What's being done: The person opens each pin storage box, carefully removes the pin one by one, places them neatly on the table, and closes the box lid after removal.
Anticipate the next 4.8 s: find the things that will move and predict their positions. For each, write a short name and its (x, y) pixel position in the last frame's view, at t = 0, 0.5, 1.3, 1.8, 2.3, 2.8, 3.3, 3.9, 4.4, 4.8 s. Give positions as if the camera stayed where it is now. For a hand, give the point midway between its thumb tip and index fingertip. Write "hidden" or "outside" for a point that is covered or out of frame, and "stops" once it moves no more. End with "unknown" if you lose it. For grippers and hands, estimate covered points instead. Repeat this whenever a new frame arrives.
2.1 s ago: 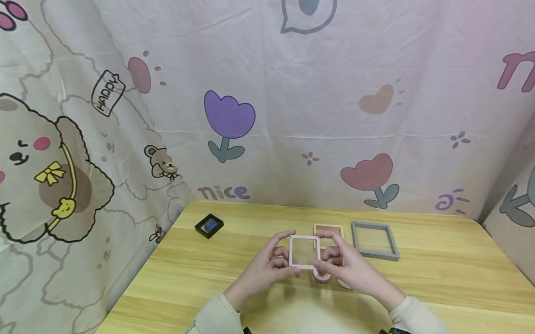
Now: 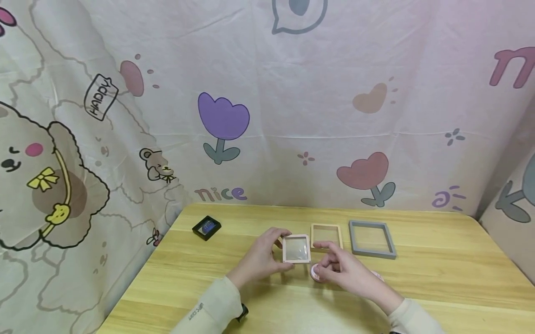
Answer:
small pink frame box: (296, 249) (293, 240) stops
left hand: (288, 253) (286, 243) (286, 241) (286, 241) (285, 239) (275, 239) (256, 235) (227, 229) (208, 226) (201, 228)
right hand: (310, 259) (314, 268) (319, 286) (318, 289) (315, 291) (304, 292) (285, 293) (256, 277) (237, 265) (224, 257)

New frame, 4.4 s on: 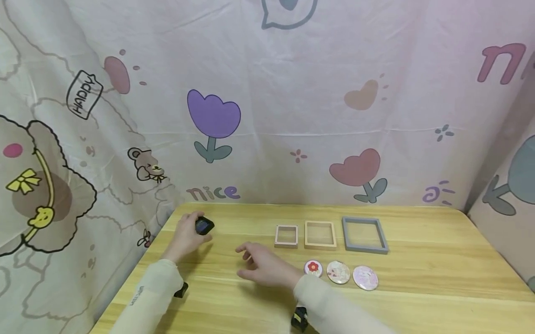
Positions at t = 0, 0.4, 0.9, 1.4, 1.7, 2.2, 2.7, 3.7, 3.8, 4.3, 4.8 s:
black frame box: (201, 225) (200, 226) (200, 225) (200, 225) (202, 225) (206, 229) (210, 236) (215, 245) (215, 246) (222, 254) (234, 253)
round blue pin: (202, 225) (201, 225) (203, 225) (202, 224) (205, 225) (209, 230) (214, 235) (218, 245) (220, 246) (226, 254) (237, 253)
left hand: (200, 226) (193, 228) (191, 227) (188, 229) (192, 232) (197, 236) (202, 242) (207, 252) (208, 254) (214, 261) (226, 260)
right hand: (230, 265) (217, 257) (215, 247) (210, 245) (211, 246) (212, 246) (215, 245) (223, 254) (224, 255) (231, 263) (233, 256)

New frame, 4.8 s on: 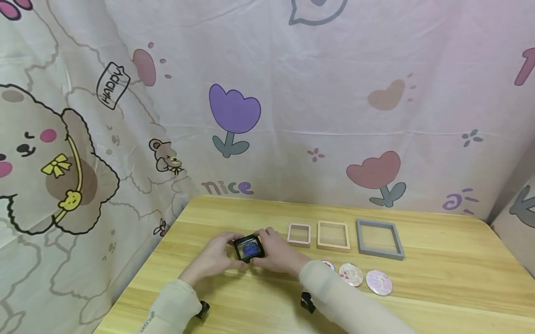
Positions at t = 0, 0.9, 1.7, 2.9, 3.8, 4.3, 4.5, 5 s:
black frame box: (249, 248) (276, 249) (321, 249) (335, 260) (337, 268) stops
round blue pin: (251, 249) (277, 250) (323, 250) (337, 261) (338, 270) stops
left hand: (239, 254) (263, 253) (308, 249) (323, 266) (326, 274) stops
right hand: (246, 251) (270, 252) (315, 253) (329, 266) (330, 270) stops

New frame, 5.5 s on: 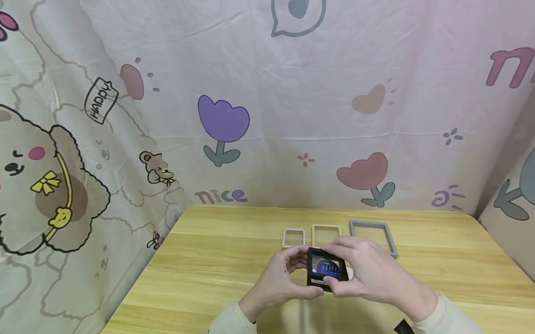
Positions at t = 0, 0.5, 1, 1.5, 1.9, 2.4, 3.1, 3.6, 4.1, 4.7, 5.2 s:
black frame box: (327, 269) (326, 271) (325, 270) (326, 264) (326, 262) (326, 261) (324, 261) (318, 254) (316, 250) stops
round blue pin: (329, 270) (326, 272) (326, 270) (327, 272) (327, 273) (327, 272) (325, 271) (320, 264) (318, 259) stops
left hand: (317, 274) (315, 274) (315, 275) (315, 276) (314, 278) (314, 277) (312, 274) (308, 267) stops
right hand: (320, 270) (319, 262) (320, 256) (327, 240) (330, 234) (331, 236) (328, 230) (337, 232) (318, 255) (308, 264) (308, 262)

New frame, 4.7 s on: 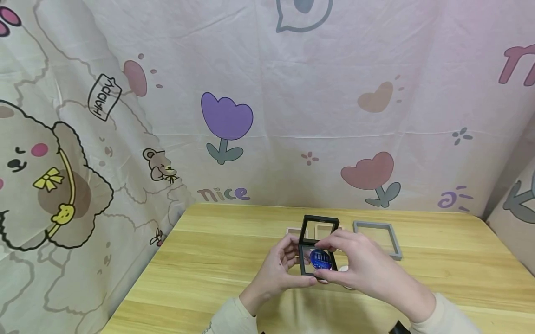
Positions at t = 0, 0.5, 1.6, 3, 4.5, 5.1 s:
black frame box: (318, 250) (318, 250) (282, 234) (273, 231) (303, 262) (305, 263)
round blue pin: (321, 261) (321, 260) (319, 257) (299, 270) stops
left hand: (309, 264) (310, 265) (273, 249) (263, 246) (291, 275) (292, 266)
right hand: (311, 265) (311, 263) (310, 261) (292, 275) (309, 240) (306, 254)

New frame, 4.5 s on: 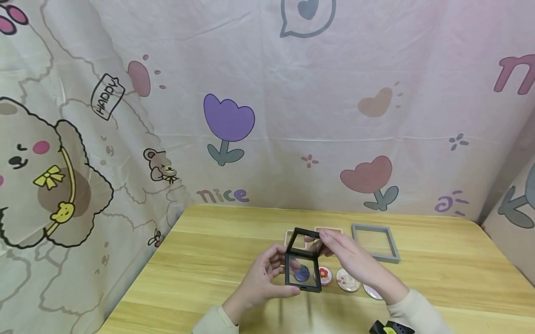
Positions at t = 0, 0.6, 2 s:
left hand: (291, 275) (292, 267) (294, 265)
right hand: (309, 241) (306, 255) (304, 260)

